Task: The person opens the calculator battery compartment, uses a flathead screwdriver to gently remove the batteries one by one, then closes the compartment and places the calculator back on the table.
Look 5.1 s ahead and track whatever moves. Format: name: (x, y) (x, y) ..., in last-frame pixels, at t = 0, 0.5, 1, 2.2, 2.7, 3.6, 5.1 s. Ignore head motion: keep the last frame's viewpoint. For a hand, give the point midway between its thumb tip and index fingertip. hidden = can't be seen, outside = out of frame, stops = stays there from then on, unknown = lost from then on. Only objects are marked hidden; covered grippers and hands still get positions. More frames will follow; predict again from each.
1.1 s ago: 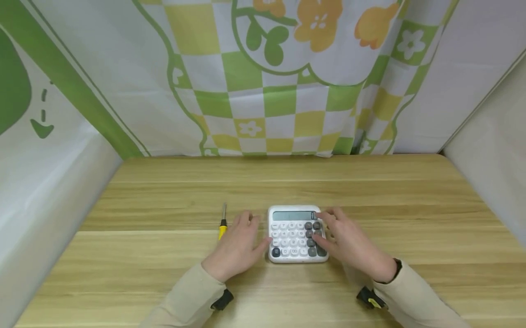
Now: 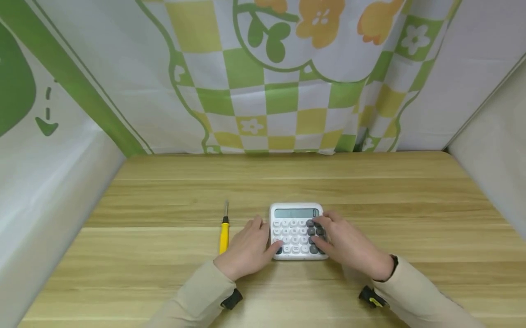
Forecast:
white calculator: (298, 231) (298, 231) (298, 230) (296, 225) (296, 223) (298, 222) (298, 219)
left hand: (269, 232) (269, 236) (272, 234) (274, 222) (275, 215) (273, 217) (281, 213)
right hand: (305, 227) (303, 228) (302, 228) (296, 222) (292, 219) (291, 217) (292, 208)

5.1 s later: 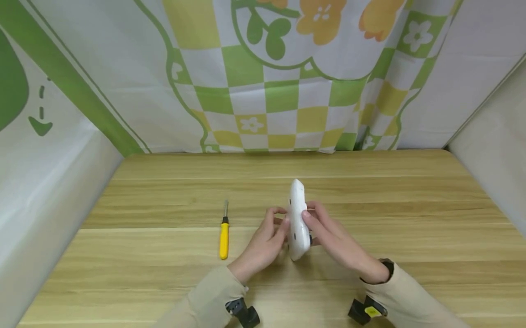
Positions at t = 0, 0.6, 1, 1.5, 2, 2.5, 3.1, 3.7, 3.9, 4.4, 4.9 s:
white calculator: (299, 220) (298, 220) (295, 221) (294, 221) (294, 222) (295, 223) (294, 225) stops
white battery cover: hidden hidden (285, 201) (287, 201) (290, 201) (293, 202) (293, 205) stops
left hand: (281, 213) (275, 209) (272, 207) (269, 207) (267, 208) (264, 209) (263, 210) (264, 214) stops
right hand: (293, 209) (298, 205) (300, 205) (303, 207) (306, 209) (309, 210) (308, 216) (308, 219) stops

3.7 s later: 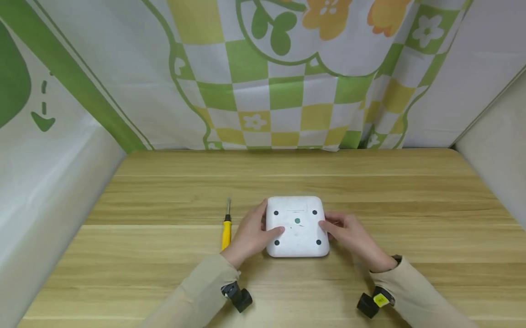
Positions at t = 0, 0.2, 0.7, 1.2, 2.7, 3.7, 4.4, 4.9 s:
right hand: (312, 218) (312, 218) (311, 219) (312, 219) (294, 210) (286, 208) stops

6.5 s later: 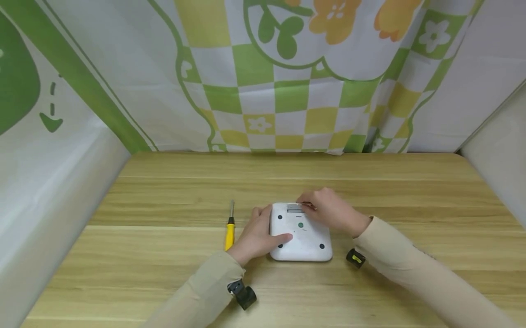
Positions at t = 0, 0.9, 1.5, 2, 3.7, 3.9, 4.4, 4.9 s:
white battery cover: (298, 205) (304, 203) (322, 202) (338, 204) (344, 214) stops
right hand: (291, 206) (299, 204) (318, 202) (333, 205) (337, 216) (337, 216) (339, 217) (331, 215)

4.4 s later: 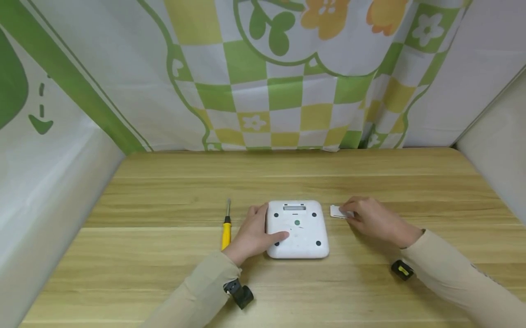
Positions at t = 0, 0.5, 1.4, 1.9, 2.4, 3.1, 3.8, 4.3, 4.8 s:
left hand: (270, 216) (271, 216) (270, 216) (270, 216) (271, 217) (256, 219) (224, 214) (224, 222) (224, 222)
right hand: (335, 214) (327, 212) (304, 224) stops

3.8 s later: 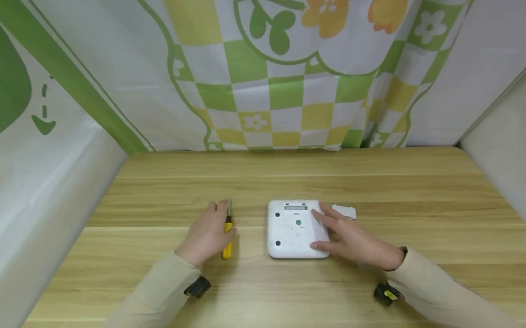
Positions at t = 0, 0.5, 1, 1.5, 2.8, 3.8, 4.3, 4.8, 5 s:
yellow-handled screwdriver: (228, 228) (228, 228) (229, 227) (237, 215) (257, 198) (270, 196) (264, 199) (262, 200) (261, 196)
left hand: (225, 214) (226, 221) (225, 222) (235, 210) (251, 205) (260, 201) (252, 203) stops

